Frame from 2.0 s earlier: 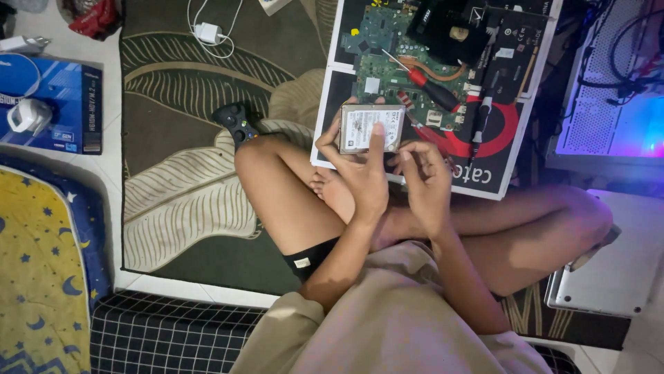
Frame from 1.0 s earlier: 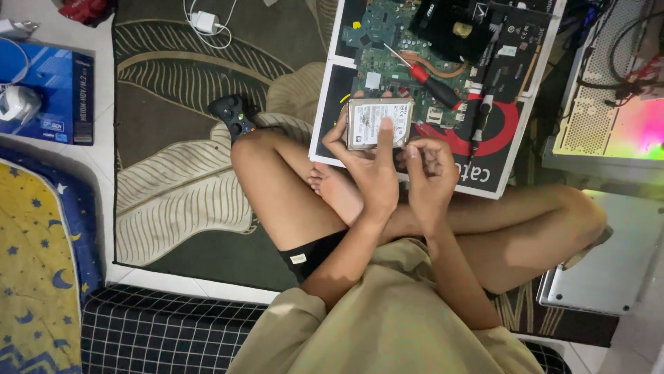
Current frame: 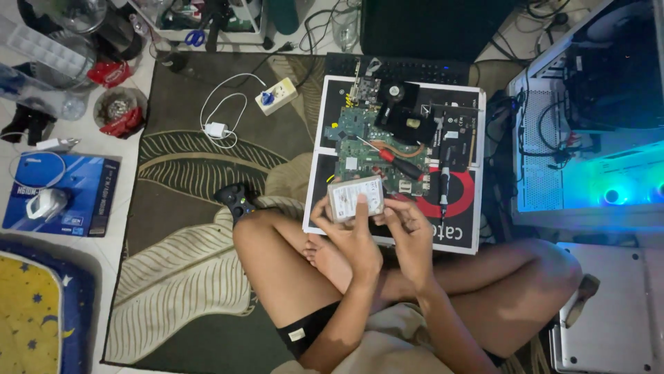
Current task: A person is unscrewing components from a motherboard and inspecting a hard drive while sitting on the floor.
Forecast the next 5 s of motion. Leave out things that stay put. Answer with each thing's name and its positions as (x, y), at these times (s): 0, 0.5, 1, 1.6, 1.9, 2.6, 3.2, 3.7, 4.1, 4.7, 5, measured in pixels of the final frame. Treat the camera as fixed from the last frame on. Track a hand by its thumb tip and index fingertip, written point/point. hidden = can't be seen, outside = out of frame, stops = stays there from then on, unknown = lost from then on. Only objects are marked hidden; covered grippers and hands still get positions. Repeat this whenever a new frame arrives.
silver 2.5-inch hard drive: (356, 198) (375, 234) (371, 242) (369, 244) (365, 240) (382, 234) stops
black and silver precision screwdriver: (444, 190) (444, 190) (444, 190) (444, 190) (444, 190) (446, 198) (451, 193) (438, 206) (435, 206) stops
left hand: (365, 194)/(327, 197) (383, 235)/(374, 215) (392, 228)/(378, 225) (390, 228)/(376, 225) (383, 219)/(368, 220) (393, 213)/(388, 202) (395, 209)/(391, 199) (392, 209)/(383, 202) stops
right hand: (387, 212)/(383, 202) (404, 223)/(398, 217) (396, 226)/(399, 217) (398, 225)/(394, 211) (421, 205)/(416, 196) (435, 205)/(452, 208) (441, 202)/(453, 188) (432, 218)/(481, 207) (423, 215)/(475, 203) (423, 214)/(470, 201) (423, 216)/(465, 204)

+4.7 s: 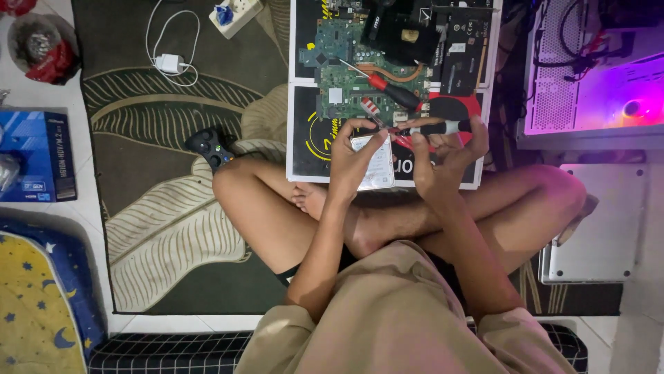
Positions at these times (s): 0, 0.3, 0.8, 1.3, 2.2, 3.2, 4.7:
silver 2.5-inch hard drive: (373, 162) (373, 163) (374, 160) (380, 160) (379, 156) (379, 151) (381, 144)
black and silver precision screwdriver: (434, 128) (432, 128) (413, 130) (421, 127) (428, 121) (421, 116) (429, 118)
left hand: (388, 134)/(377, 126) (384, 135)/(371, 126) (389, 135)/(377, 127) (396, 143)/(379, 126) (398, 136)/(376, 122) (397, 129)/(375, 115) (396, 124)/(391, 109)
right hand: (424, 138)/(483, 120) (423, 140)/(477, 122) (408, 139)/(433, 122) (412, 134)/(432, 121) (401, 127)/(433, 119) (396, 125)/(430, 106) (400, 118)/(432, 99)

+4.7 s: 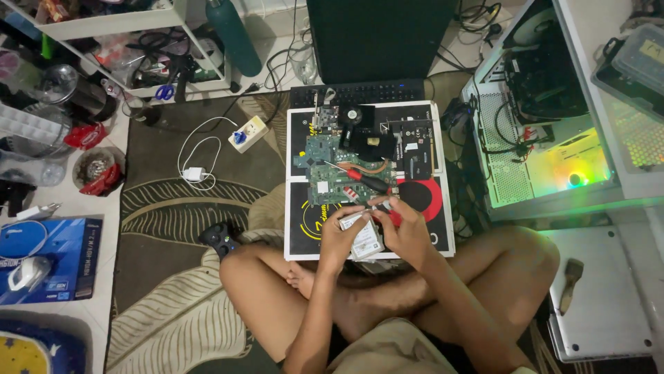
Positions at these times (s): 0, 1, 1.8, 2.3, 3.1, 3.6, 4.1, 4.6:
silver 2.5-inch hard drive: (361, 235) (363, 239) (364, 236) (365, 242) (367, 243) (368, 246) stops
black and silver precision screwdriver: (386, 206) (388, 209) (403, 209) (412, 210) (400, 216) (393, 216) (394, 223) (389, 225)
left hand: (370, 218)/(365, 208) (371, 223)/(365, 209) (372, 222)/(367, 210) (376, 229)/(371, 216) (375, 230)/(371, 217) stops
right hand: (371, 212)/(389, 195) (383, 219)/(401, 202) (393, 220)/(427, 206) (407, 220)/(445, 206) (394, 226)/(412, 211) (388, 222)/(400, 204) (388, 228)/(390, 218) (381, 227)/(394, 219)

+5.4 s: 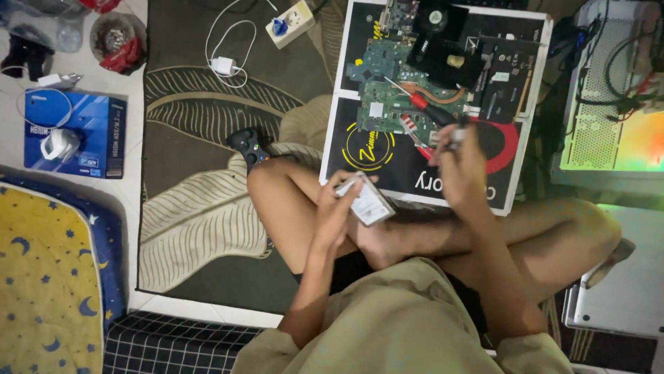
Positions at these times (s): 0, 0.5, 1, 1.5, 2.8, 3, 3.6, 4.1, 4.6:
silver 2.5-inch hard drive: (364, 199) (313, 184) (313, 182) (318, 174) (411, 170) (422, 176) (421, 182) (424, 179) (424, 172)
black and silver precision screwdriver: (455, 138) (355, 155) (349, 157) (355, 162) (489, 177) (496, 189) (487, 196) (484, 192) (495, 180)
left hand: (362, 181)/(360, 179) (306, 174)/(299, 170) (304, 172)/(298, 166) (320, 172)/(302, 160) (427, 188)/(401, 155) (440, 195)/(413, 166) (437, 198)/(411, 177) (437, 196)/(414, 177) (435, 195)/(419, 165)
right hand: (446, 156)/(441, 136) (358, 161)/(348, 145) (352, 143)/(354, 145) (364, 143)/(366, 139) (451, 171)/(448, 167) (455, 173)/(454, 168) (452, 176)/(453, 171) (453, 175)/(456, 173) (450, 176)/(450, 162)

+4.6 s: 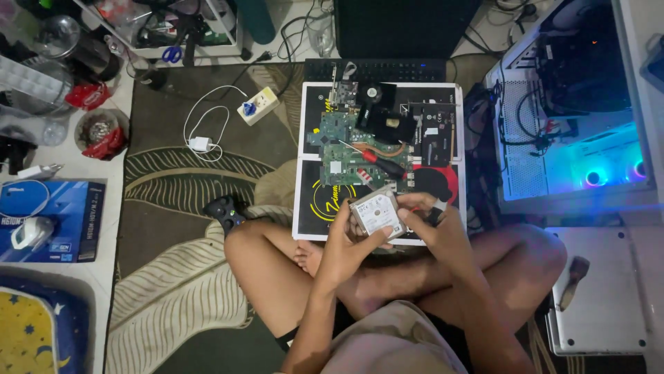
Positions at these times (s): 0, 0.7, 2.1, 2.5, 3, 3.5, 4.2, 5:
black and silver precision screwdriver: (436, 213) (430, 210) (440, 199) (433, 200) (427, 212) (421, 213) (417, 210) (413, 215)
left hand: (388, 230)/(371, 207) (390, 225)/(361, 190) (384, 213)/(372, 200) (384, 218)/(369, 201) stops
right hand: (400, 215)/(398, 204) (402, 212)/(394, 207) (425, 214)/(481, 179) (419, 213)/(471, 196) (417, 224)/(465, 208) (416, 224)/(459, 210) (413, 220)/(452, 204) (407, 225)/(435, 213)

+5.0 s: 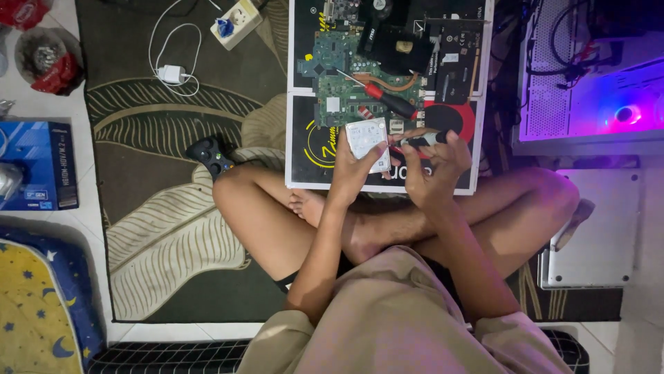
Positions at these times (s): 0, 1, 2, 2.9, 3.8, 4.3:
silver 2.5-inch hard drive: (368, 145) (369, 143) (370, 144) (368, 140) (368, 135) (368, 132)
black and silver precision screwdriver: (422, 140) (419, 139) (418, 138) (414, 144) stops
left hand: (389, 146)/(370, 124) (369, 133)/(357, 114) (351, 136)/(364, 118) (386, 148)/(365, 119) (390, 143)/(367, 113) (397, 140)/(376, 108)
right hand: (412, 151)/(449, 139) (409, 148)/(436, 145) (415, 149)/(451, 136) (411, 147)/(436, 133) (398, 145)/(419, 139) (398, 140)/(428, 137)

